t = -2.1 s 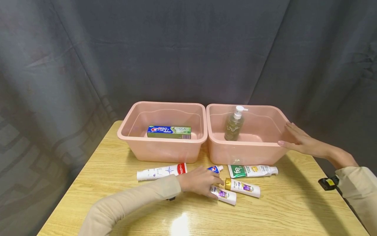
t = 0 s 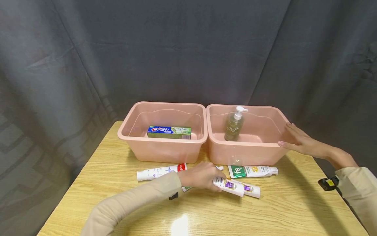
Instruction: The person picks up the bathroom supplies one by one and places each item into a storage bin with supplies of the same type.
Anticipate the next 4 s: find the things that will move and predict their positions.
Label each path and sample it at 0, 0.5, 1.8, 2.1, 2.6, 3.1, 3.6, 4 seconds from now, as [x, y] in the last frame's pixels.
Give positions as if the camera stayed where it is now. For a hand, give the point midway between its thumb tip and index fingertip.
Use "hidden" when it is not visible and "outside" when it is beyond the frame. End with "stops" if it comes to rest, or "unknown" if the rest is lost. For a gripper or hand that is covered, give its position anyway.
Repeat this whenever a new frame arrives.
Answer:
small white shampoo bottle with gold cap: [227, 185] [230, 179] [242, 164] [243, 159] [244, 152] [244, 143] [243, 136] [244, 131]
left hand: [226, 188] [230, 182] [240, 166] [242, 162] [242, 154] [241, 146] [240, 139] [242, 134]

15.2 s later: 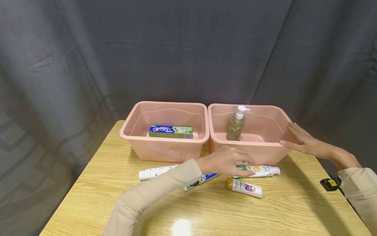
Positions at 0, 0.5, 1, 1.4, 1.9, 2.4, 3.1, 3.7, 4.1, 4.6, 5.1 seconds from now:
small white shampoo bottle with gold cap: [244, 187] [244, 187] [244, 187] [244, 187] [244, 187] [245, 188] [245, 189] [246, 186] [246, 186] [248, 184] [251, 181]
left hand: [257, 172] [256, 177] [253, 183] [250, 185] [246, 189] [245, 191] [243, 192] [244, 190] [245, 189] [249, 186] [250, 184]

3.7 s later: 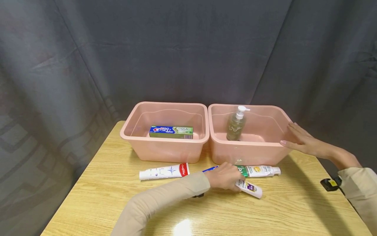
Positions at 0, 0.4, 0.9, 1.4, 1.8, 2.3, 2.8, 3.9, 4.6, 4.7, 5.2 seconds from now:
small white shampoo bottle with gold cap: [246, 186] [246, 186] [249, 184] [251, 181] [253, 179] [254, 176] [255, 173] [258, 157] [250, 140] [249, 139] [247, 132]
left hand: [244, 190] [246, 189] [249, 186] [250, 184] [252, 181] [253, 177] [254, 174] [256, 159] [248, 143] [247, 141] [246, 135]

